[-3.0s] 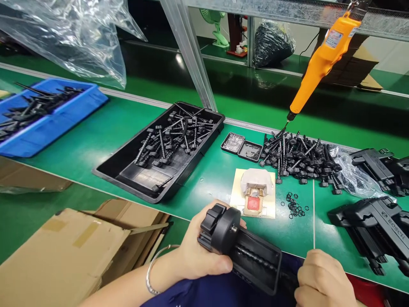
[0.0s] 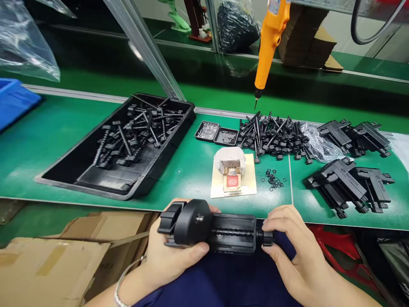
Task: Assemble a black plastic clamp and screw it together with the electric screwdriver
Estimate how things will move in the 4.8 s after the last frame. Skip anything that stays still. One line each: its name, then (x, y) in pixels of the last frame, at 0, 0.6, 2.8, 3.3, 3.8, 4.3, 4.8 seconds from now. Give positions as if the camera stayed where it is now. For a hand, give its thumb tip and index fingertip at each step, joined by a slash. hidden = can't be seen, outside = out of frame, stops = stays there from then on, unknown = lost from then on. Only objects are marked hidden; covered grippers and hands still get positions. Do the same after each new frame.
black plastic clamp body: (211, 229) (208, 227) (241, 187) (242, 182) (240, 173) (238, 167) (240, 168)
left hand: (207, 242)/(205, 212) (208, 241)/(200, 210) (205, 191)/(199, 161) (233, 196)/(220, 146) (235, 183)/(233, 164) (235, 186)/(232, 166) (238, 190)/(229, 170)
right hand: (267, 244)/(264, 230) (260, 237)/(256, 228) (240, 181)/(253, 149) (235, 178)/(243, 152) (244, 164)/(243, 149) (203, 137)/(206, 137) (205, 139)/(208, 138)

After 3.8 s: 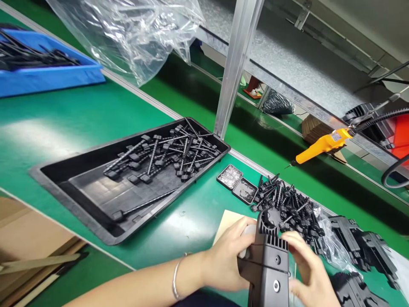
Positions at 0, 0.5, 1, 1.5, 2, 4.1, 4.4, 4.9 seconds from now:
black plastic clamp body: (267, 266) (264, 253) (268, 259) (272, 260) (268, 271) (265, 270) (267, 269) (267, 267)
left hand: (256, 277)/(263, 251) (252, 280)/(261, 254) (258, 293)/(258, 259) (262, 297)/(259, 256) (256, 274)/(263, 253) (256, 271)/(264, 253) (257, 271)/(266, 253) (256, 275)/(265, 254)
right hand: (277, 258)/(278, 235) (225, 181)/(228, 182) (225, 183)/(228, 182) (228, 174)/(230, 173) (292, 255)/(290, 266) (271, 186)/(269, 192) (298, 250)/(290, 271) (284, 267)/(287, 284)

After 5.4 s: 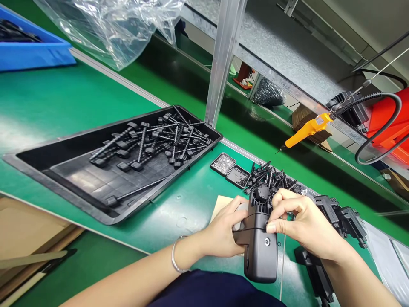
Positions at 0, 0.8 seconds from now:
right hand: (260, 223)/(268, 232) (258, 222)/(271, 223)

